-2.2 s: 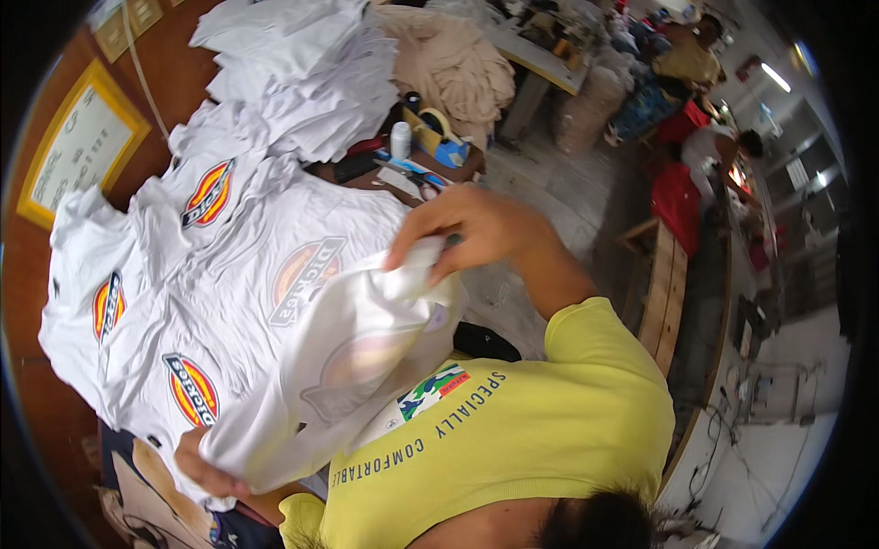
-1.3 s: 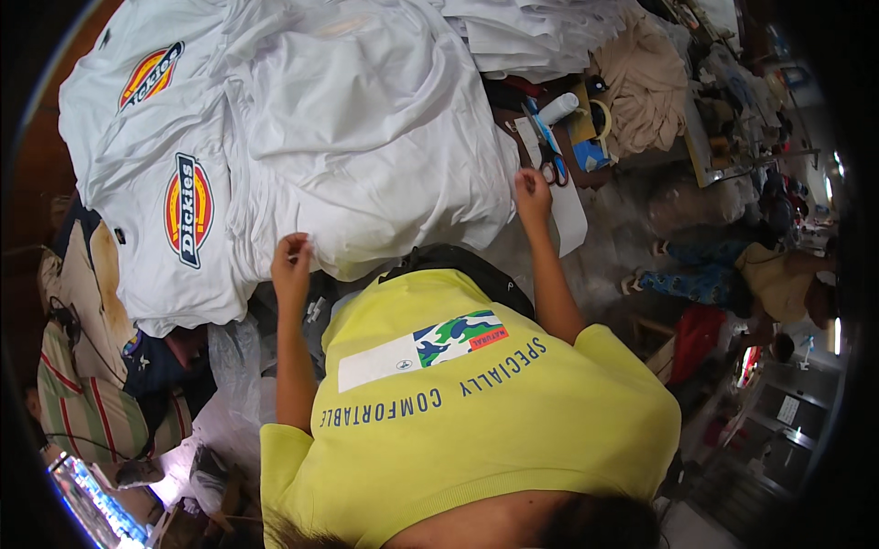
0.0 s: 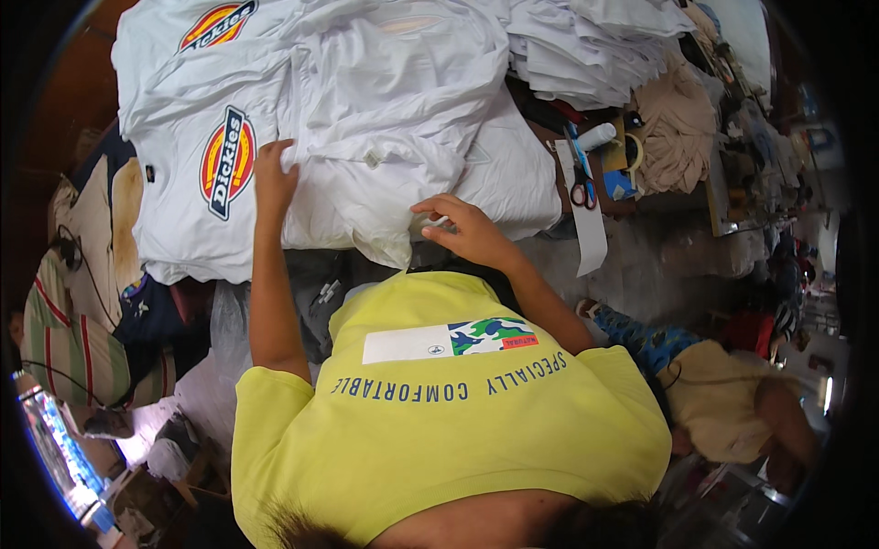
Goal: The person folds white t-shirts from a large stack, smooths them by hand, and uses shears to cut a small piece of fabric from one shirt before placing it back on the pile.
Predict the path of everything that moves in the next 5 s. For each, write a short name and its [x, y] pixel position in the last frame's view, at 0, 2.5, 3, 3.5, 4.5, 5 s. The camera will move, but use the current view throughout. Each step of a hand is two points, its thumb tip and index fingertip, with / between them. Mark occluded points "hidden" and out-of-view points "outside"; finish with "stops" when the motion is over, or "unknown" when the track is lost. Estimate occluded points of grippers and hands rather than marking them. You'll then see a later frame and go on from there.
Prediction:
white Dickies logo t-shirt: [391, 124] hidden [412, 150] [304, 26] [400, 137] [399, 139]

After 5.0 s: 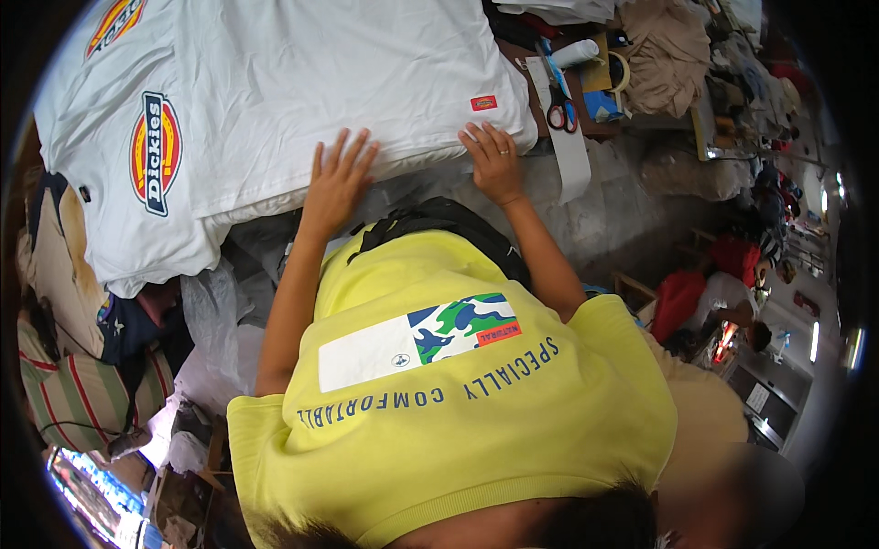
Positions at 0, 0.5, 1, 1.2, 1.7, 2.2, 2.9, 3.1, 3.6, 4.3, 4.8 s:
white Dickies logo t-shirt: [336, 75] [345, 82] [347, 83] [333, 83] [319, 84] [321, 79] [339, 86] [339, 83] [331, 74] [304, 42] [320, 43]
left hand: [365, 175]/[372, 140] [323, 195]/[318, 163] [256, 207]/[221, 193] [234, 216]/[201, 207] [186, 224]/[175, 215] [184, 208]/[189, 212] [199, 208]/[196, 215] [199, 207]/[196, 214] [204, 208]/[200, 213] [202, 141]/[191, 146] [171, 114]/[181, 115]
right hand: [479, 155]/[462, 135] [519, 146]/[518, 128] [516, 136]/[524, 118] [513, 131]/[524, 115] [515, 125]/[527, 115] [525, 126]/[532, 123] [527, 136]/[530, 121] [521, 138]/[527, 127] [523, 134]/[530, 134] [526, 110]/[520, 82] [474, 27]/[476, 27]

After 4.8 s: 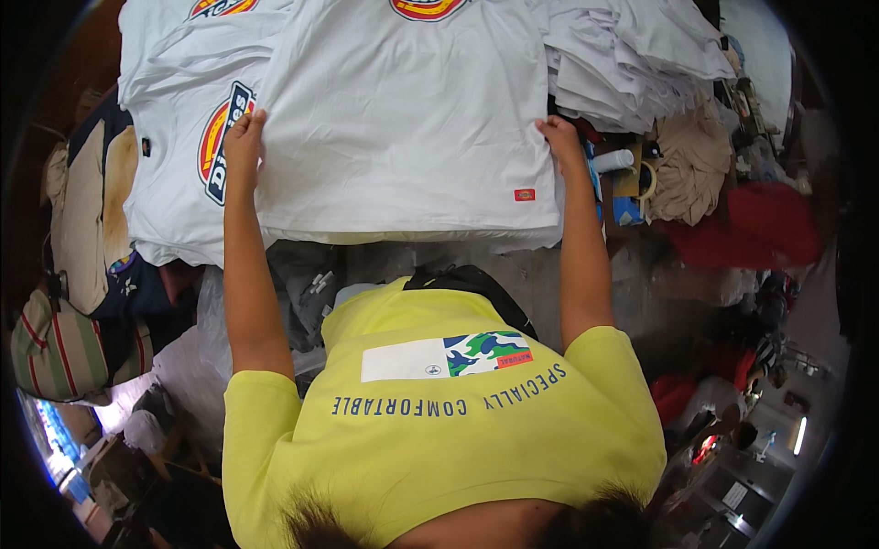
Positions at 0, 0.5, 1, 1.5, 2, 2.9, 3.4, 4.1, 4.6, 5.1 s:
white Dickies logo t-shirt: [408, 103] [421, 175] [418, 200] [424, 182] [423, 197] [423, 240] [425, 203] [424, 188] stops
left hand: [261, 113]/[268, 118] [275, 282]/[277, 288] [308, 310]/[300, 303] [307, 238]/[293, 225] [285, 269]/[272, 266] [276, 282]/[317, 244] [271, 104]/[308, 105] [303, 99]/[318, 107] [412, 221]/[415, 189] [372, 150]/[351, 116]
right hand: [536, 123]/[537, 123] [544, 270]/[543, 271] [517, 291]/[523, 289] [525, 230]/[529, 211] [552, 246]/[557, 236] [569, 226]/[545, 211] [562, 112]/[538, 110] [541, 96]/[511, 107] [440, 221]/[432, 190] [480, 155]/[489, 126]

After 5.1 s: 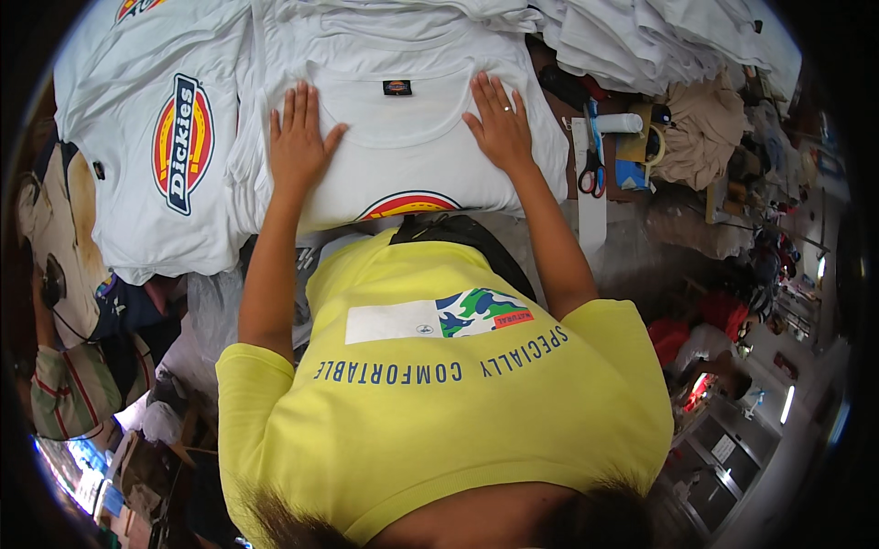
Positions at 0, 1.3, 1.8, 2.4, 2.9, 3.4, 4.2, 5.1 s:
white Dickies logo t-shirt: [405, 154] [400, 152] [399, 151] [372, 148] [366, 153] [385, 150] [387, 157] [464, 148]
left hand: [341, 122]/[311, 88] [307, 48]/[282, 63] [252, 187]/[244, 183] [290, 246]/[283, 245] [328, 269]/[323, 258] [364, 273]/[370, 258] [304, 273]/[291, 270] [505, 63]/[505, 49]
right hand: [466, 114]/[476, 81] [473, 48]/[482, 41] [452, 56]/[446, 45] [305, 82]/[287, 58] [348, 62]/[330, 65] [381, 74]/[368, 70] [304, 100]/[291, 67] [513, 216]/[519, 206]

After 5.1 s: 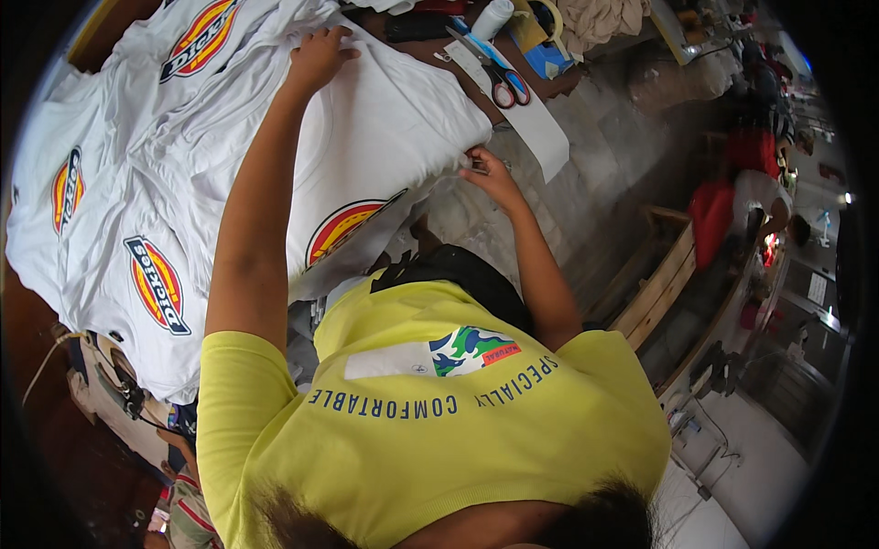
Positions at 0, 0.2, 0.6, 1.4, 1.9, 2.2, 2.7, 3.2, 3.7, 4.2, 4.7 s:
white Dickies logo t-shirt: [371, 144] [373, 143] [363, 151] [352, 162] [349, 163] [353, 167] [356, 167] [355, 154] [315, 182] stops
left hand: [352, 48]/[345, 37] [346, 44]/[339, 41] [309, 70]/[320, 62] [283, 134]/[271, 119] [282, 135]/[270, 120] [280, 136]/[259, 118] [277, 131]/[262, 115] [317, 73]/[309, 52] [205, 183]/[197, 186] [191, 177]/[188, 191] [196, 167]/[187, 183]
right hand: [461, 174]/[464, 160] [472, 176]/[480, 170] [471, 188]/[479, 179] [468, 200]/[470, 194] [456, 202]/[465, 188] [463, 200]/[469, 195] [472, 198]/[476, 195] [488, 165]/[495, 152] [350, 114]/[340, 85] [328, 71]/[323, 53] [319, 57]/[328, 43]

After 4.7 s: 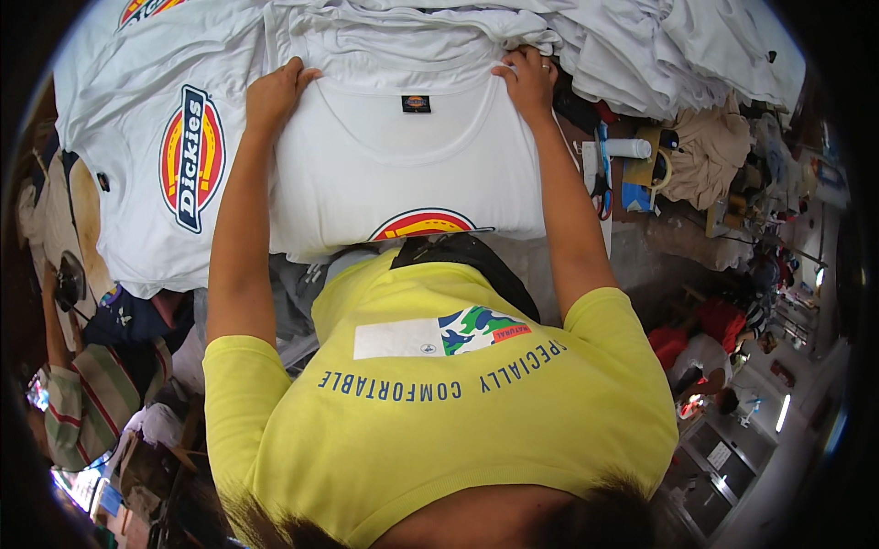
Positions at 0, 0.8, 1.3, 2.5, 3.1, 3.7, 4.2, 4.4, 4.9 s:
white Dickies logo t-shirt: [412, 165] [419, 192] [419, 198] [425, 179] [420, 170] [419, 171] [411, 185] stops
left hand: [319, 69]/[294, 76] [305, 222]/[315, 210] [411, 212]/[406, 177] [282, 129]/[256, 106] [303, 257]/[286, 246] [300, 269]/[294, 267] [272, 270]/[267, 275] [276, 265]/[271, 264] [272, 196]/[262, 189]
right hand: [492, 68]/[506, 63] [535, 185]/[530, 177] [437, 198]/[430, 170] [538, 104]/[549, 87] [556, 225]/[559, 217] [534, 239]/[533, 231] [547, 238]/[550, 233] [545, 240]/[551, 232] [542, 165]/[549, 155]

